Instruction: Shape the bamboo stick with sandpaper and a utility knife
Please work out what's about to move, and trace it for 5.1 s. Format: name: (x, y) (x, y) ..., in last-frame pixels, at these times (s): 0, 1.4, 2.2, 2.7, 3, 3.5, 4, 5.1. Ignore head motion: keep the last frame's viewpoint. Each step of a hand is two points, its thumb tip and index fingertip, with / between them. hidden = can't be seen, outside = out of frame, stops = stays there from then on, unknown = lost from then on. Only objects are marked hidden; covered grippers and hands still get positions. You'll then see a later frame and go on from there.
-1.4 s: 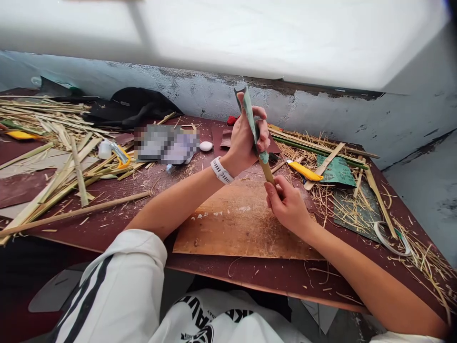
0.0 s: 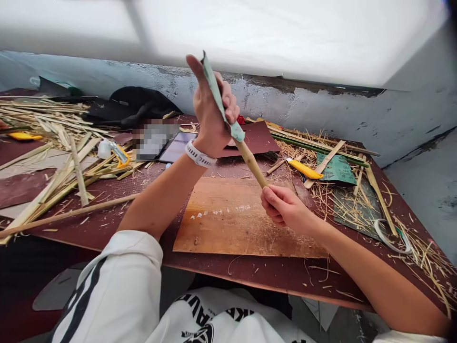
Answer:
flat bamboo stick: (244, 151) (245, 153) (264, 165) (264, 165) (251, 155) (252, 156) (258, 160) (245, 153)
green-backed folded sandpaper: (218, 97) (223, 103) (255, 130) (254, 126) (231, 108) (234, 108) (240, 111) (221, 97)
left hand: (196, 58)/(221, 86) (208, 66)/(225, 96) (240, 90)/(253, 117) (237, 85)/(251, 115) (222, 73)/(236, 104) (225, 68)/(238, 98) (232, 56)/(245, 103) (219, 54)/(231, 93)

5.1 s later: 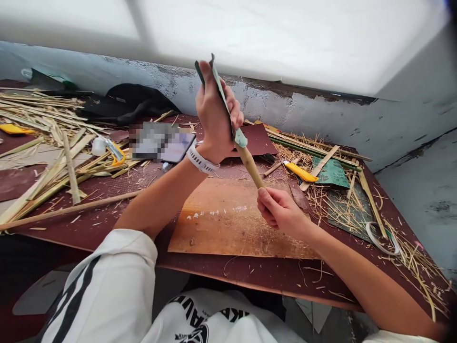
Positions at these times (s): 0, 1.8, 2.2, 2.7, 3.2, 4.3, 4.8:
flat bamboo stick: (244, 154) (275, 139) (294, 132) (286, 135) (272, 134) (263, 162) (258, 182)
green-backed folded sandpaper: (224, 100) hidden (231, 121) (231, 156) stops
right hand: (259, 190)/(267, 210) (286, 163)/(279, 180) (299, 158)/(288, 177) (293, 161)/(286, 178) (281, 167)/(281, 175) (282, 167)/(281, 175) (279, 170)/(279, 176)

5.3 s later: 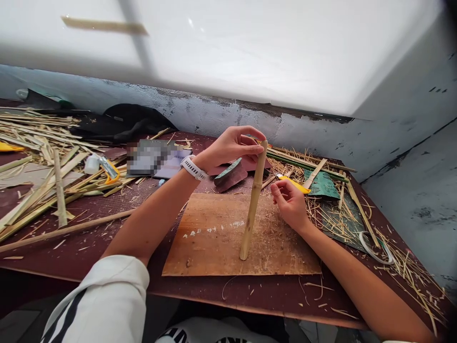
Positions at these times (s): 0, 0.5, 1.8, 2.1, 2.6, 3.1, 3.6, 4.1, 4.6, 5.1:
flat bamboo stick: (255, 197) (255, 196) (276, 195) (300, 179) (284, 170) (248, 179) (239, 177) (234, 176) (233, 177) (236, 173)
yellow utility knife: (294, 185) (294, 185) (294, 185) (294, 185) (294, 185) (302, 168) (269, 180) (264, 178) (262, 173) (255, 178)
left hand: (265, 150)/(266, 142) (264, 150)/(266, 141) (271, 158)/(265, 146) (295, 174)/(287, 172) (270, 183)/(268, 184) (247, 186)/(250, 193) (237, 181)/(244, 187) (233, 180)/(240, 185) (232, 181)/(239, 185) (244, 184)/(247, 184)
right hand: (270, 187)/(271, 190) (263, 197)/(261, 193) (269, 186)/(267, 199) (301, 171)/(284, 182) (306, 164)/(299, 165) (296, 169)/(298, 169) (272, 185)/(268, 180) (267, 189)/(265, 183) (267, 188)/(263, 183) (263, 192)/(264, 193)

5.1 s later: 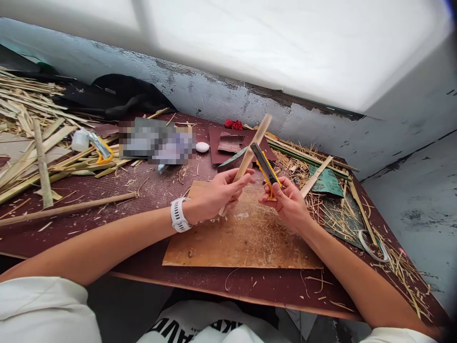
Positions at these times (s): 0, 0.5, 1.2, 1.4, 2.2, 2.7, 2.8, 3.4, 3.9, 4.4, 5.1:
flat bamboo stick: (246, 162) (251, 159) (254, 161) (246, 162) (268, 169) (267, 172) (261, 172) (255, 168) (252, 174) (268, 174) (261, 173)
yellow utility knife: (266, 170) (257, 187) (261, 185) (275, 171) (285, 185) (280, 184) (280, 183) (276, 177) (293, 172) (277, 187) (285, 178)
left hand: (254, 175)/(256, 175) (260, 182)/(266, 183) (262, 184)/(258, 192) (252, 171)/(260, 178) (254, 185)/(249, 198) (253, 187)/(254, 193) (253, 185)/(252, 193) (247, 176)/(247, 185) (251, 179)/(241, 192) (258, 189)/(266, 182) (255, 182)/(247, 197)
right hand: (274, 185)/(273, 186) (264, 203)/(250, 197) (263, 202)/(252, 194) (280, 188)/(269, 188) (279, 189)/(280, 181) (271, 188)/(284, 193) (272, 185)/(284, 190) (267, 179)/(279, 182) (288, 173)/(295, 182) (268, 188)/(279, 195) (278, 178)/(287, 188)

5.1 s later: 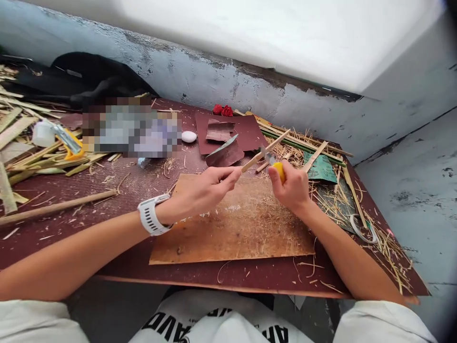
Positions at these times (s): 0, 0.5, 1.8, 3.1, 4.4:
flat bamboo stick: (250, 164) (256, 160) (256, 164) (230, 157) (245, 160)
yellow utility knife: (276, 168) (271, 174) (272, 175) (294, 162) (275, 168)
left hand: (244, 173)/(236, 190) (247, 180)/(253, 171) (245, 180)/(240, 192) (220, 164)/(218, 168) (236, 168)/(235, 179)
right hand: (269, 168)/(280, 178) (260, 178)/(272, 184) (261, 179)/(275, 183) (278, 164)/(292, 168) (264, 171)/(281, 172)

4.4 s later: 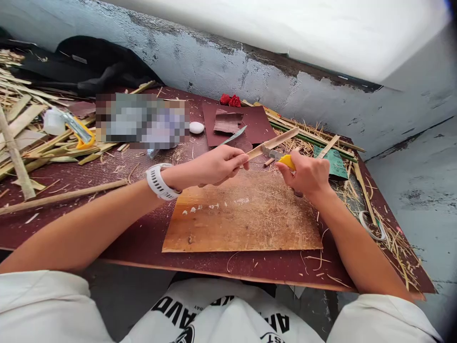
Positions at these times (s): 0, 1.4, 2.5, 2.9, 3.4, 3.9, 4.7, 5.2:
flat bamboo stick: (256, 152) (266, 147) (246, 152) (263, 152) (277, 155) (259, 148) (248, 143) (262, 146)
yellow utility knife: (286, 161) (292, 163) (354, 149) (279, 167) (285, 169) (284, 152) (271, 152) (285, 161)
left hand: (247, 160)/(245, 172) (237, 160)/(239, 160) (230, 157)/(229, 165) (245, 165)/(245, 173) (253, 176)/(264, 166) (249, 164)/(251, 168) (244, 157)/(246, 162) (243, 164)/(244, 173)
right hand: (274, 164)/(291, 166) (279, 169)/(296, 169) (326, 143)/(331, 153) (270, 172)/(278, 169) (276, 173)/(286, 176) (289, 159)/(281, 162) (277, 169)/(271, 168) (280, 168)/(282, 157)

